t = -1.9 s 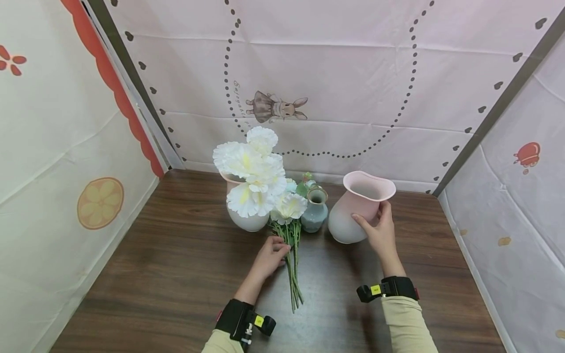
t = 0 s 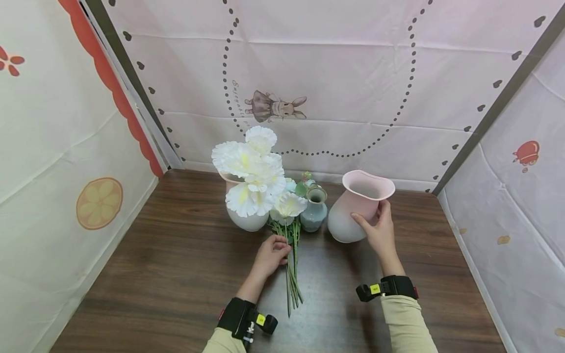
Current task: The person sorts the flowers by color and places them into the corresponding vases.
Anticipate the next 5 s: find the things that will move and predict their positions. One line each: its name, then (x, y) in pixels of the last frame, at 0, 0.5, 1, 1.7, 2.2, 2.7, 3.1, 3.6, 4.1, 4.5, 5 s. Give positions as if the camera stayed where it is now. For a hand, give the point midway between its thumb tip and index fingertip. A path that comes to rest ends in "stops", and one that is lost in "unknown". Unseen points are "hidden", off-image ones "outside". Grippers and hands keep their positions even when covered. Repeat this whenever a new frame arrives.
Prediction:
white iris flower: (288, 208) (289, 205) (290, 201) (296, 194) (298, 195) (297, 194) (286, 191) (262, 181) (236, 178) (212, 175) (174, 167)
left hand: (277, 243) (278, 240) (279, 239) (279, 233) (285, 231) (287, 231) (280, 231) (264, 220) (246, 214) (230, 213) (207, 208)

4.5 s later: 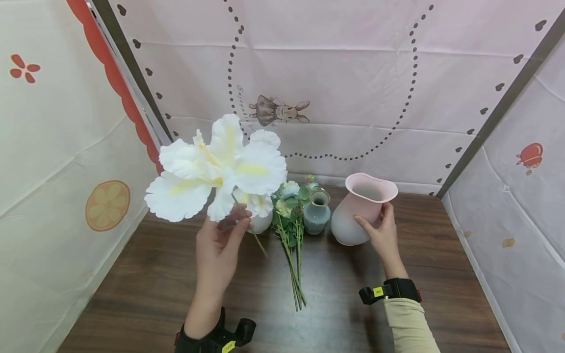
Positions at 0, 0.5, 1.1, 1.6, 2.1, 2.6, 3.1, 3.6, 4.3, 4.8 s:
white iris flower: (218, 176) (181, 169) (161, 162) (144, 156) (129, 148) (128, 146) (135, 148) (153, 154) (144, 162) (193, 145)
left hand: (235, 213) (212, 208) (194, 200) (186, 189) (183, 178) (185, 170) (186, 166) (196, 171) (185, 167) (211, 165)

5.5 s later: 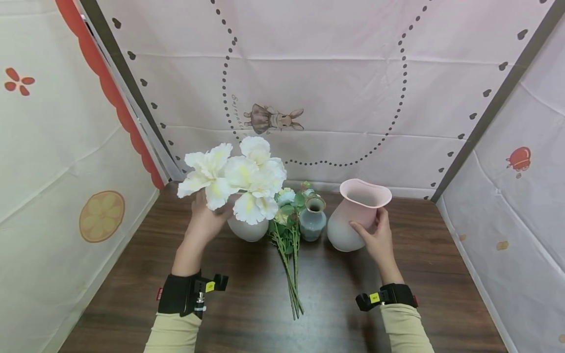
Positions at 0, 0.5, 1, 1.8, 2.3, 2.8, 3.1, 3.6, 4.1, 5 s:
left hand: (221, 193) (218, 211) (231, 234) (269, 248) (281, 247) (282, 245) (283, 247) (282, 247) stops

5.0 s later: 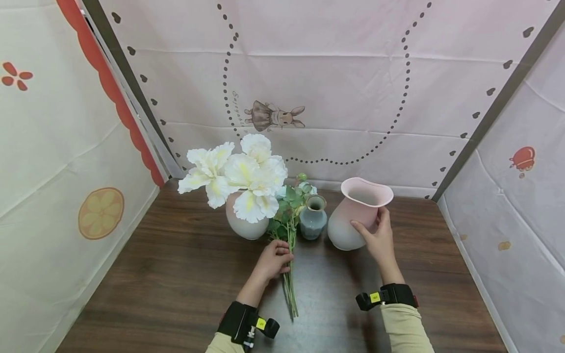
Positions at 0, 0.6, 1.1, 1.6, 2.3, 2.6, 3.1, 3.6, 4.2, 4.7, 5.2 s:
blue rose stem with leaves: (292, 208) (297, 208) (300, 198) (301, 187) (305, 181) (307, 180) (309, 177) (309, 170) (308, 158) (310, 145) (312, 130)
left hand: (280, 249) (278, 246) (278, 240) (280, 235) (286, 232) (289, 232) (292, 229) (293, 224) (293, 214) (294, 202) (296, 186)

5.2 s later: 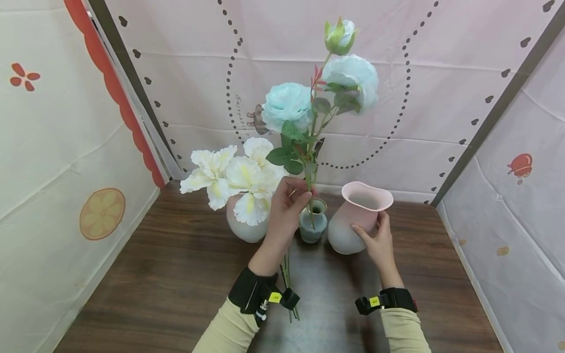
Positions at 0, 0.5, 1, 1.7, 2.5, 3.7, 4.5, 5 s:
blue rose stem with leaves: (313, 133) (316, 128) (319, 129) (324, 138) (323, 178) (334, 191) stops
left hand: (298, 188) (299, 181) (300, 178) (303, 177) (299, 197) (278, 231) (270, 242) (268, 249)

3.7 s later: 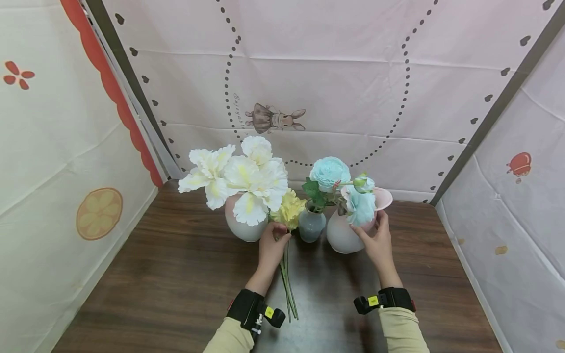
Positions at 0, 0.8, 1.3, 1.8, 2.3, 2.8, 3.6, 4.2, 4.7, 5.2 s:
blue rose stem with leaves: (274, 230) (274, 230) (274, 230) (276, 234) (276, 233) (276, 232) (276, 231) (277, 228) (279, 222) (283, 214)
left hand: (277, 231) (269, 242) (266, 249) (267, 254) (267, 252) (269, 254) (269, 255) (270, 250) (271, 244) (273, 241)

